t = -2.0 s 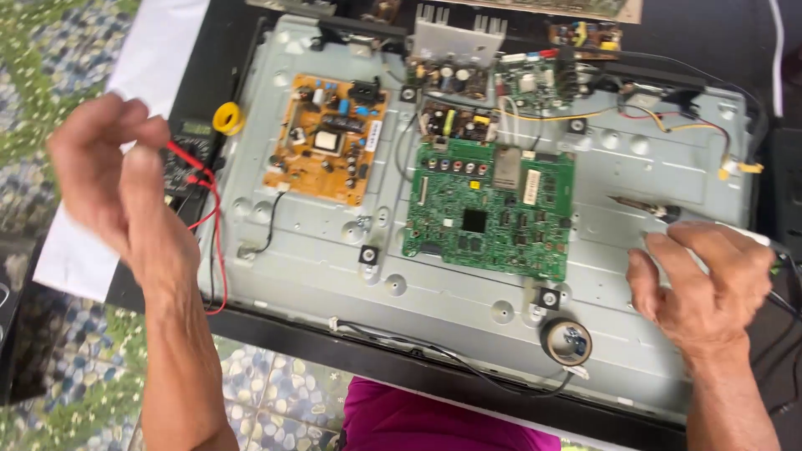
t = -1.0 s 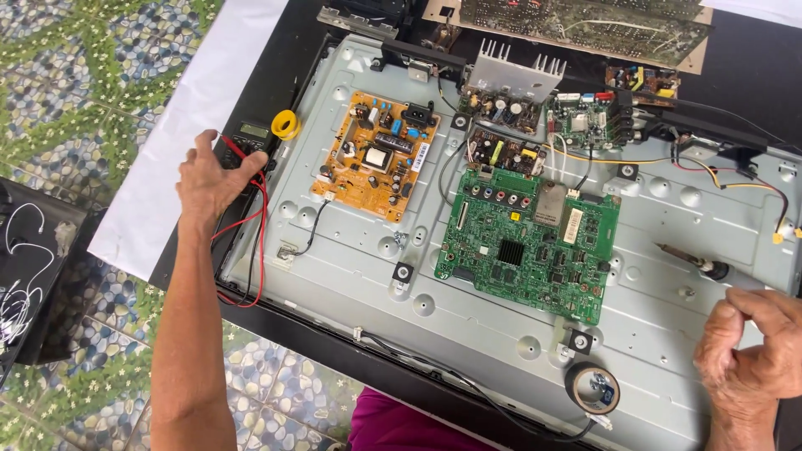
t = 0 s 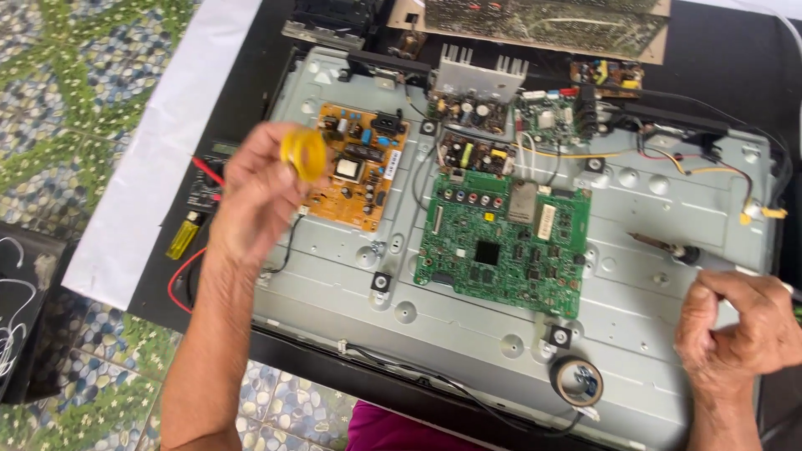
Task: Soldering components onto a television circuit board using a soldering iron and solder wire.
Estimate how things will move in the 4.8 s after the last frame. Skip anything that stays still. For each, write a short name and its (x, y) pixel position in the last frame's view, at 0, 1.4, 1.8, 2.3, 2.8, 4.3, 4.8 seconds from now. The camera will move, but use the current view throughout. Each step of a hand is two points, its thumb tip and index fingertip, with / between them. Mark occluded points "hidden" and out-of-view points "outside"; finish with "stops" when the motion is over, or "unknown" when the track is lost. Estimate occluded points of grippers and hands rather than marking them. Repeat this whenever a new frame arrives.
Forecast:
yellow solder wire spool: (305, 154) (572, 293) (561, 296) (540, 289) (529, 290) (479, 273) (467, 244)
left hand: (296, 173)/(306, 138) (574, 315)/(599, 278) (564, 317)/(587, 282) (552, 310)/(568, 277) (539, 310)/(563, 285) (488, 289)/(496, 247) (474, 265)/(462, 212)
right hand: (713, 283)/(715, 283) (589, 293)/(598, 281) (586, 298)/(589, 290) (611, 293)/(596, 289) (632, 308)/(606, 286) (676, 263)/(670, 267) (673, 256)/(665, 253)

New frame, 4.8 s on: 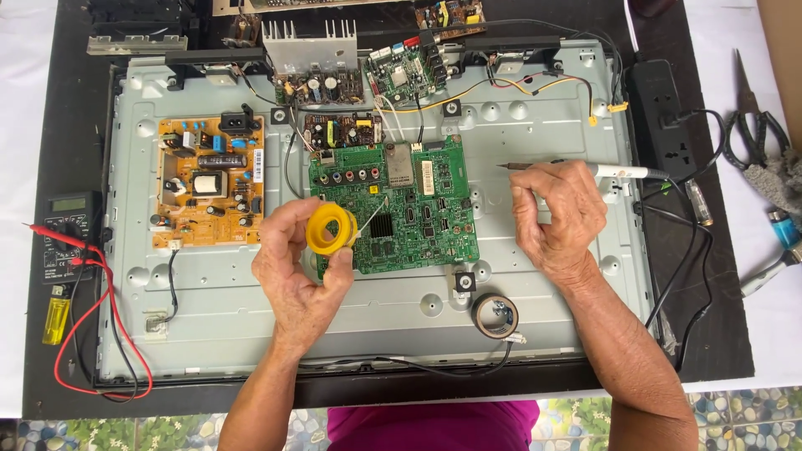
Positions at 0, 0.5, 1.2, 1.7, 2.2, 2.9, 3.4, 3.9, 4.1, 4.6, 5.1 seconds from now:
yellow solder wire spool: (331, 229) (336, 223) (421, 247) (397, 249) (381, 254) (365, 258) (360, 263) (361, 262) (360, 260) (356, 263) (313, 251)
white and grey soldering iron: (581, 169) (581, 169) (581, 169) (581, 169) (581, 169) (705, 190) (784, 233) (724, 251) (715, 255) stops
left hand: (344, 249)/(310, 200) (344, 241)/(320, 201) (423, 263)/(425, 220) (413, 256)/(403, 218) (402, 265)/(376, 226) (389, 271)/(357, 232) (381, 270)/(351, 235) (383, 273)/(350, 234) (384, 273)/(351, 234) (379, 272)/(345, 235) (338, 258)/(302, 221)
right hand: (518, 179)/(511, 179) (522, 181)/(517, 182) (442, 257)/(442, 241) (495, 210)/(493, 207) (662, 172)/(665, 166) (757, 211)/(764, 210) (769, 292)/(786, 281) (730, 301)/(744, 282) (727, 307)/(739, 285) (740, 243)/(735, 241) (696, 205)/(709, 206)

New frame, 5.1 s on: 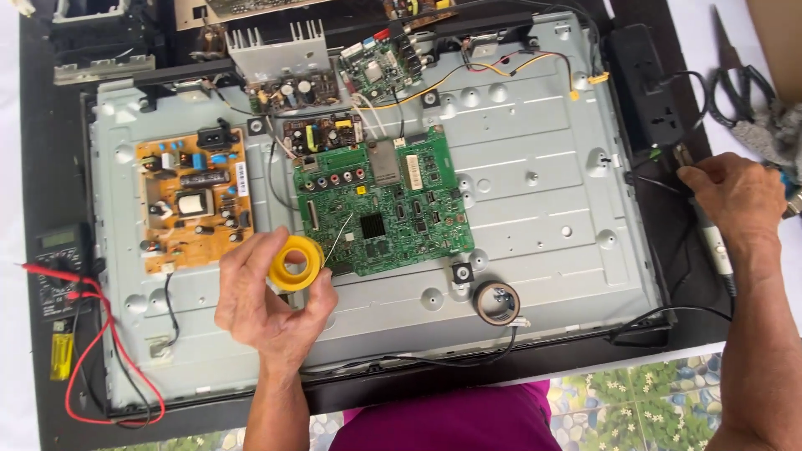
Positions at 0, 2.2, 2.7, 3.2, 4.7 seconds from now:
yellow solder wire spool: (296, 263) (300, 285) (499, 374) (564, 368) (314, 320)
white and grey soldering iron: (704, 222) hidden (536, 348) (541, 301) (530, 313)
left hand: (322, 267)/(281, 234) (323, 296)/(294, 255) (501, 413)/(521, 352) (584, 400)/(580, 340) (322, 350)/(308, 290)

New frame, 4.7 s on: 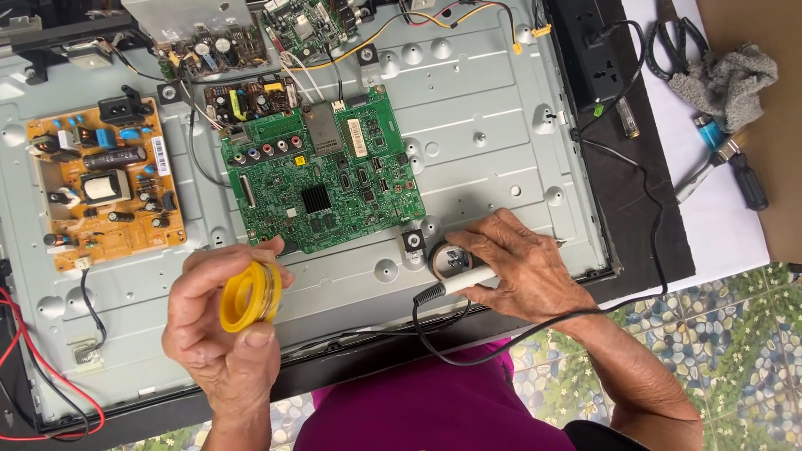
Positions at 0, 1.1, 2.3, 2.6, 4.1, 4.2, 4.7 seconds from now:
yellow solder wire spool: (249, 297) (263, 203) (322, 127) (319, 117) stops
white and grey soldering iron: (489, 271) (463, 106) (480, 67) (467, 85) stops
black tape roll: (452, 261) (472, 249) stops
left hand: (260, 329)/(241, 265) (285, 208)/(251, 165) (327, 146)/(329, 96) (327, 135)/(325, 87) (324, 137)/(328, 92) stops
right hand: (448, 288)/(450, 237) (490, 118)/(402, 93) (431, 60)/(436, 60) (414, 82)/(420, 67) (407, 87)/(410, 75) stops

